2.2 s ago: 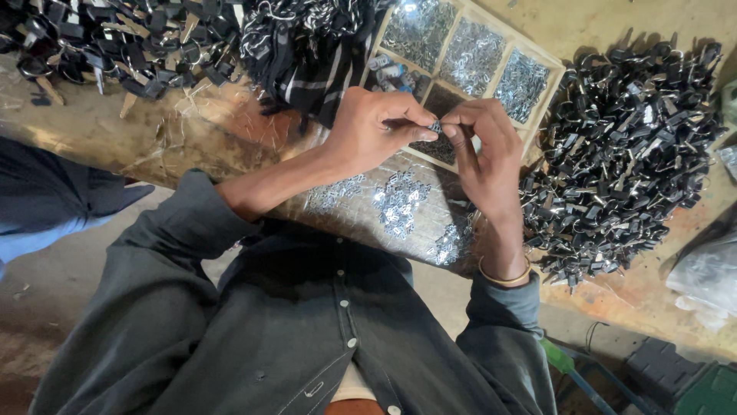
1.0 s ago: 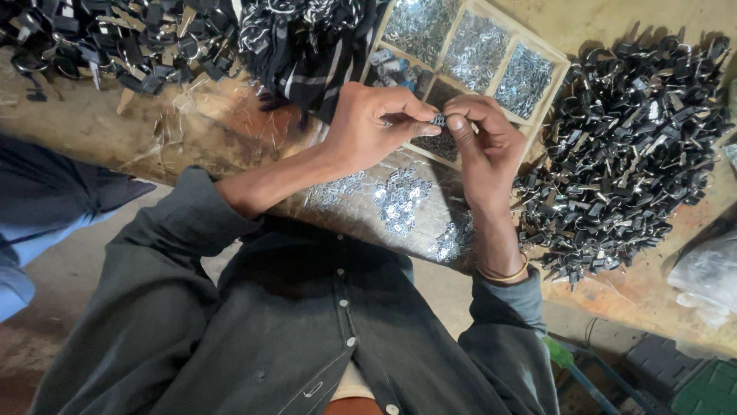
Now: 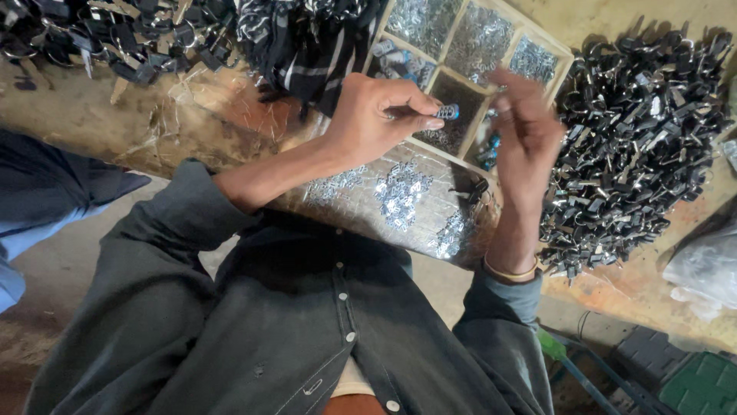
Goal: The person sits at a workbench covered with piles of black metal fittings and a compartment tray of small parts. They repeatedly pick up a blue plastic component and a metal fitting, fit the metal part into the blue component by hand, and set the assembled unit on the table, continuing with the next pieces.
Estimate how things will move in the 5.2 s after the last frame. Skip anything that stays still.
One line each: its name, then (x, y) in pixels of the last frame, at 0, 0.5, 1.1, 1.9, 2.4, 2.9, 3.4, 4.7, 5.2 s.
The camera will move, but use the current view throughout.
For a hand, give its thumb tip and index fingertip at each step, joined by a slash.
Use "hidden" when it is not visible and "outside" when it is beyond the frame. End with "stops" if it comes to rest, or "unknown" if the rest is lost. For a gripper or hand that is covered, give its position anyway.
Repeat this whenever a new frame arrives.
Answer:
blue-tipped metal lock cylinder: (447, 112) (443, 119) (353, 235) (365, 243) (363, 244) (360, 243) (364, 246) stops
left hand: (436, 121)/(434, 109) (433, 122)/(427, 112) (343, 241)/(340, 230) (354, 249)/(356, 238) (355, 251)/(353, 238) (353, 250)/(351, 238) (356, 255)/(353, 241) (358, 252)/(354, 239) (356, 254)/(358, 246)
right hand: (492, 104)/(482, 96) (463, 206)/(473, 195) (394, 260)/(409, 246) (372, 251)/(382, 247) (409, 260)/(425, 249) (402, 267)/(423, 253) (388, 267)/(388, 259) (383, 264)/(382, 256) (371, 257)/(381, 253)

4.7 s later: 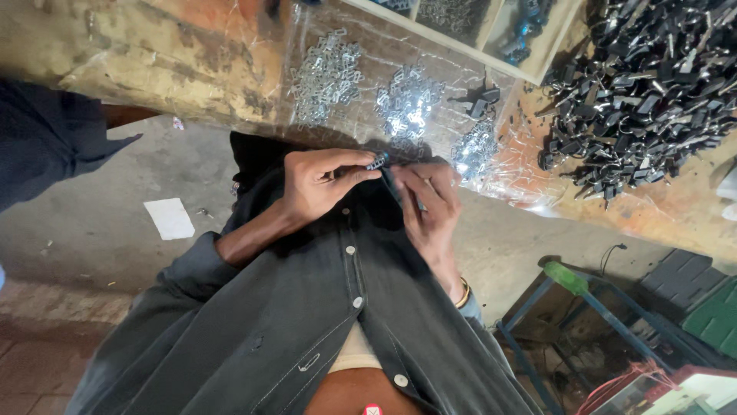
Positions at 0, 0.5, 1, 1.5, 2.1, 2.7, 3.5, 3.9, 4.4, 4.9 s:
blue-tipped metal lock cylinder: (378, 161) (384, 162) (379, 162) (383, 164) (373, 160) (375, 155) (335, 129) (355, 138) (363, 147) (385, 178)
left hand: (372, 173)/(366, 157) (369, 175)/(371, 165) (371, 175)/(366, 158) (368, 177)/(368, 165) (365, 169)/(361, 155) (368, 168)/(363, 150) (331, 142)/(323, 121) (343, 153)/(343, 140) (348, 162)/(351, 150) (364, 190)/(384, 183)
right hand: (401, 184)/(400, 173) (387, 176)/(398, 170) (415, 186)/(419, 181) (385, 183)/(395, 176) (410, 176)/(422, 163) (384, 170)/(386, 156) (354, 175)/(351, 166) (362, 156)/(374, 137) (367, 165)/(381, 144) (376, 200)/(389, 184)

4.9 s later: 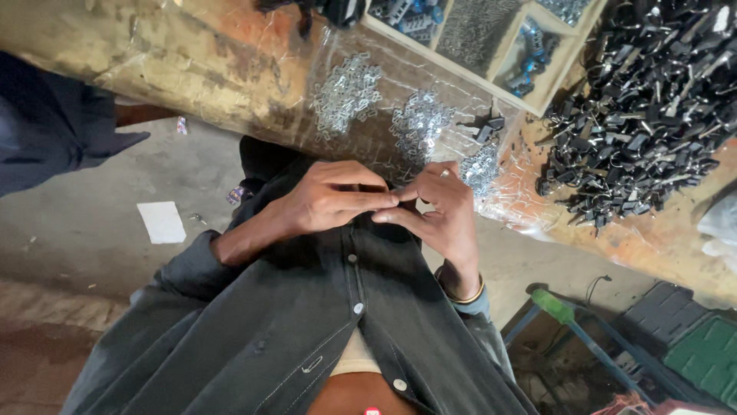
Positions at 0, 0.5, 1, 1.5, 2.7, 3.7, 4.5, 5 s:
blue-tipped metal lock cylinder: hidden hidden hidden hidden hidden outside outside (474, 3)
bunch of black-headed keys: (486, 126) (531, 185) (413, 186) (638, 127) hidden hidden hidden hidden
left hand: (371, 204)/(391, 198) (381, 188)/(387, 168) (380, 188)/(383, 169) (378, 233)/(386, 205) (518, 72)/(531, 59) (472, 1)/outside (471, 10)/outside (470, 15)/outside
right hand: (382, 213)/(396, 199) (533, 196)/(548, 188) (396, 189)/(404, 174) (606, 127)/(635, 113) (490, 125)/(502, 115) (484, 9)/outside (489, 3)/outside (485, 9)/outside

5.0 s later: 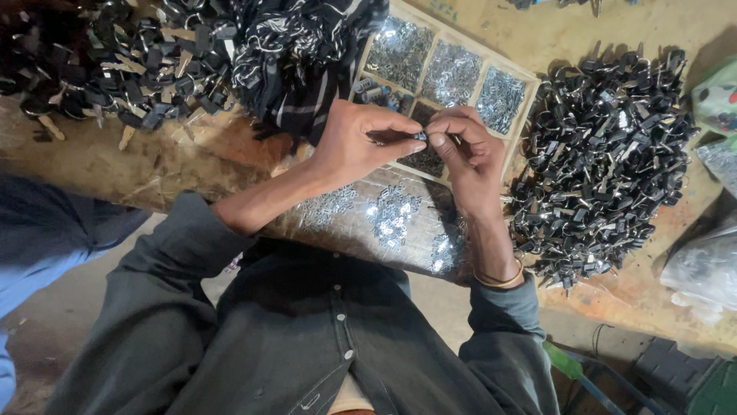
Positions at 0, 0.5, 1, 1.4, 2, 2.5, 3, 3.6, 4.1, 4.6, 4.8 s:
left hand: (418, 145)/(421, 126) (417, 139)/(419, 120) (418, 140)/(420, 119) (418, 144)/(421, 123) (419, 147)/(422, 128) (414, 142)/(416, 124) (413, 141)/(420, 125) (416, 147)/(419, 133) (415, 154)/(415, 141) stops
right hand: (431, 138)/(430, 129) (427, 147)/(433, 138) (438, 133)/(442, 126) (430, 136)/(434, 128) (427, 145)/(428, 134) (421, 147)/(429, 141) (440, 133)/(446, 129) (430, 136)/(435, 130) (439, 150)/(431, 136) (436, 139)/(440, 132) (441, 144)/(445, 137)

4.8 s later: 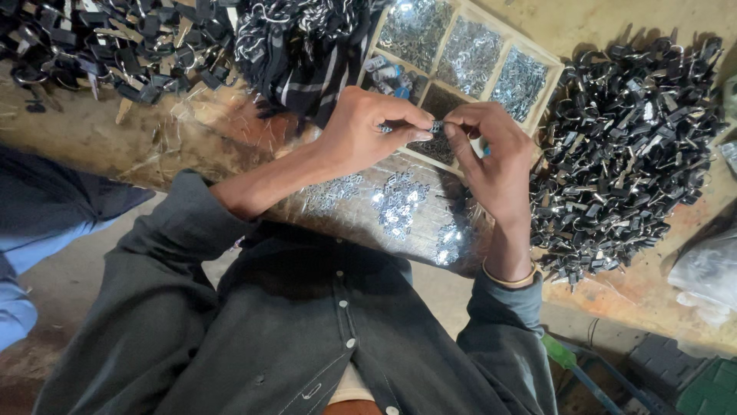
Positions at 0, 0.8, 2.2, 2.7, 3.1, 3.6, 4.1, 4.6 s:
blue-tipped metal lock cylinder: (435, 127) (437, 128) (435, 137) (353, 235) (368, 253) (367, 251) (371, 255) (373, 256)
left hand: (425, 136)/(429, 124) (426, 136)/(429, 122) (417, 141)/(419, 130) (343, 244)/(344, 229) (358, 262)/(357, 250) (358, 261)/(355, 248) (360, 264)/(359, 251) (358, 265)/(362, 255)
right hand: (452, 127)/(456, 120) (448, 127)/(452, 120) (446, 239)/(463, 237) (390, 265)/(401, 253) (403, 263)/(405, 260) (389, 269)/(398, 265) (381, 264)/(386, 254) (379, 265)/(397, 257)

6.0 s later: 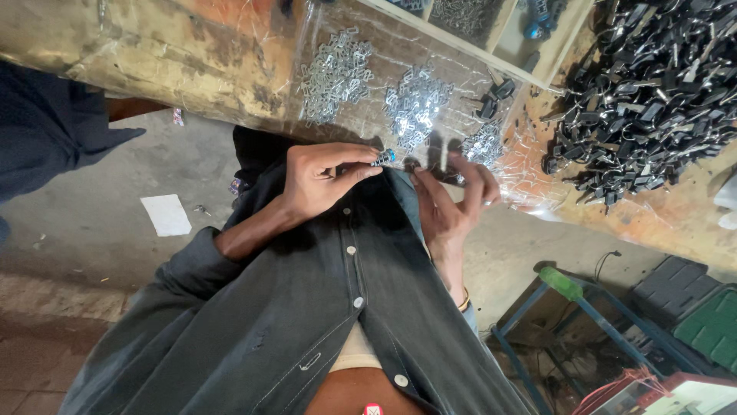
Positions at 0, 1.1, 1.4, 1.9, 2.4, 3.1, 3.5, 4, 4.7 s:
left hand: (372, 169)/(373, 154) (372, 173)/(371, 157) (367, 170)/(365, 156) (370, 169)/(369, 153) (371, 168)/(373, 156) (370, 164)/(369, 149) (370, 166)/(371, 156) (370, 167)/(369, 151) (371, 178)/(377, 169)
right hand: (412, 178)/(424, 169) (442, 162)/(458, 151) (419, 188)/(461, 162) (406, 179)/(413, 171) (386, 167)/(400, 161) (405, 171)/(407, 164) (384, 167)/(396, 165) (404, 174)/(411, 171) (389, 183)/(397, 176)

